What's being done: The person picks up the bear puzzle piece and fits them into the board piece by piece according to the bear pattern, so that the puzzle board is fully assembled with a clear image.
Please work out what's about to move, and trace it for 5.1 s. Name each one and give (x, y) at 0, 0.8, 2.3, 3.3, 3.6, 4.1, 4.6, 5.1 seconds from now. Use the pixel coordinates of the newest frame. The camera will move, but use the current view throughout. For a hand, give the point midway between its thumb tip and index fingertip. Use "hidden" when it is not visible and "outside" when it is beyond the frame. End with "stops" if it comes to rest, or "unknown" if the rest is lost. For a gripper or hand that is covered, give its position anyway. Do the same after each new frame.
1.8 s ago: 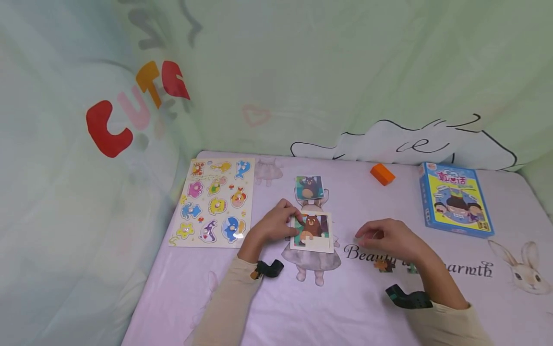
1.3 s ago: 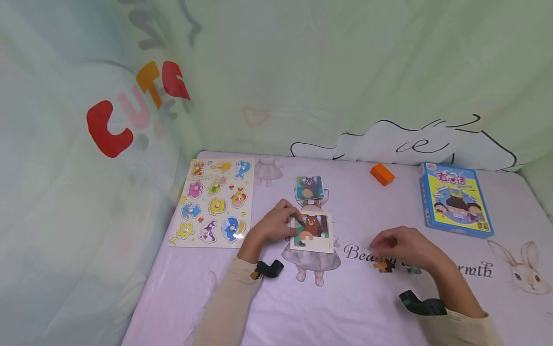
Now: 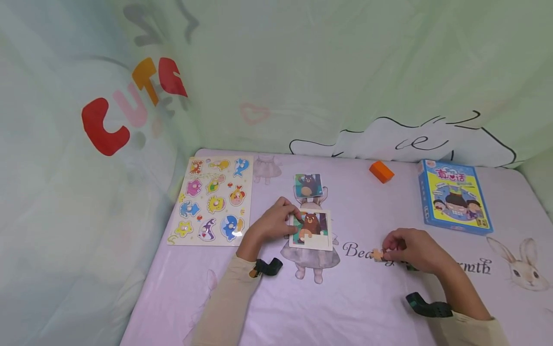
orange and brown puzzle piece: (381, 256) (366, 249) (336, 241) (312, 237) stops
right hand: (394, 254) (378, 245) (350, 238) (330, 234) (327, 236) (327, 236) (332, 232) (331, 233)

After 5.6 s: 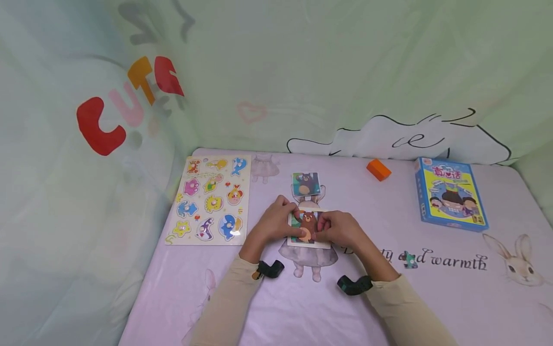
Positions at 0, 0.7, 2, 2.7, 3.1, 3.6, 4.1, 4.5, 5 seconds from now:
right hand: (329, 234) (329, 234) (367, 233) (383, 236) (398, 239) (410, 247) (419, 255) stops

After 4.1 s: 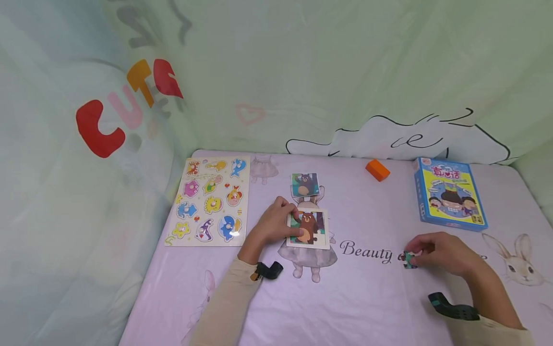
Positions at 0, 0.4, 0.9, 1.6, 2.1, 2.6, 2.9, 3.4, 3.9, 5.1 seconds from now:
teal puzzle piece: (410, 259) (408, 258) (406, 255) (407, 254) (408, 254) (395, 251) (378, 245) (340, 239) (321, 236) (319, 239)
right hand: (418, 255) (418, 255) (415, 254) (416, 254) (414, 252) (406, 246) (388, 242) (354, 235) (337, 232) (335, 231)

